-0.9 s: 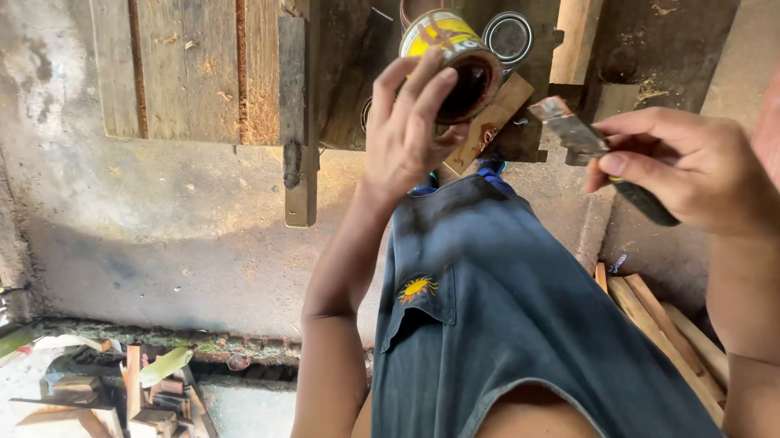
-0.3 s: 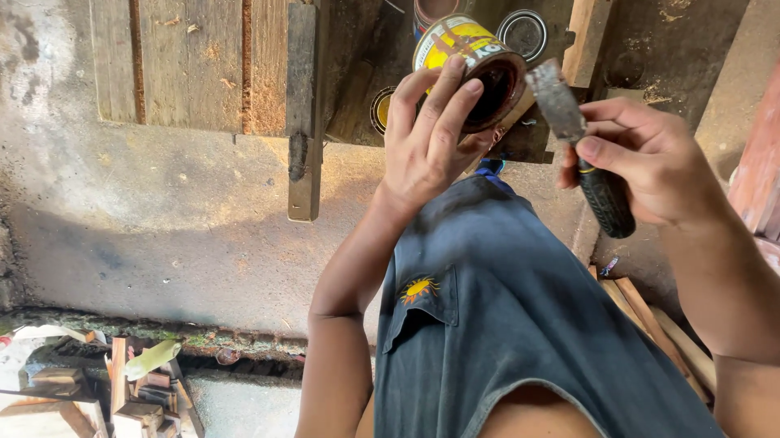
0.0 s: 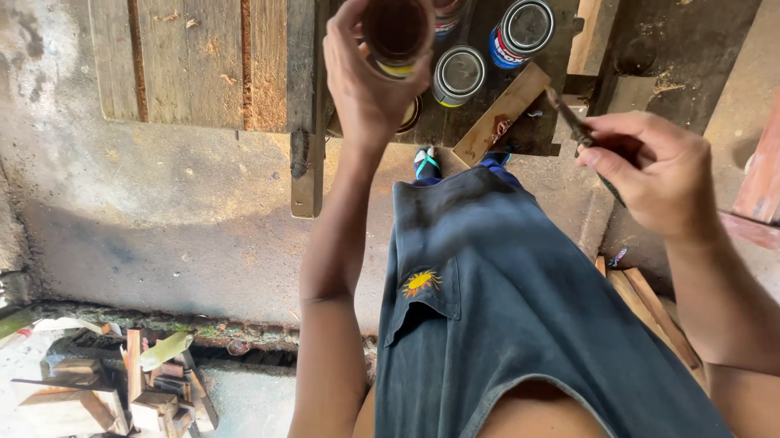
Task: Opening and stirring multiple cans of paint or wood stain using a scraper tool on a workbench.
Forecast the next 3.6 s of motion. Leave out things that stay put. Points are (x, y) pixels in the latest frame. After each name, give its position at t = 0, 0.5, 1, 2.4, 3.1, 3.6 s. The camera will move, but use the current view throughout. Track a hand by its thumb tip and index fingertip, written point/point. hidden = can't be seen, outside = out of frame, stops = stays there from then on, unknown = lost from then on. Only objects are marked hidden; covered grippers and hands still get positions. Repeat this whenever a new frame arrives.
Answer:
open yellow can of wood stain: (395, 34) (405, 33) (414, 62) (406, 75) stops
scraper with black handle: (587, 142) (608, 143) (539, 157) (517, 157) (533, 164) (532, 160)
left hand: (424, 59)/(368, 3) (422, 57)/(383, 14) (426, 63)/(398, 51) (472, 159)/(463, 130) (465, 151)/(466, 131) (467, 150)/(466, 129)
right hand: (584, 154)/(590, 126) (599, 152)/(613, 126) (531, 165)/(537, 140) (515, 164)/(511, 139) (512, 161)/(506, 144) (519, 152)/(515, 133)

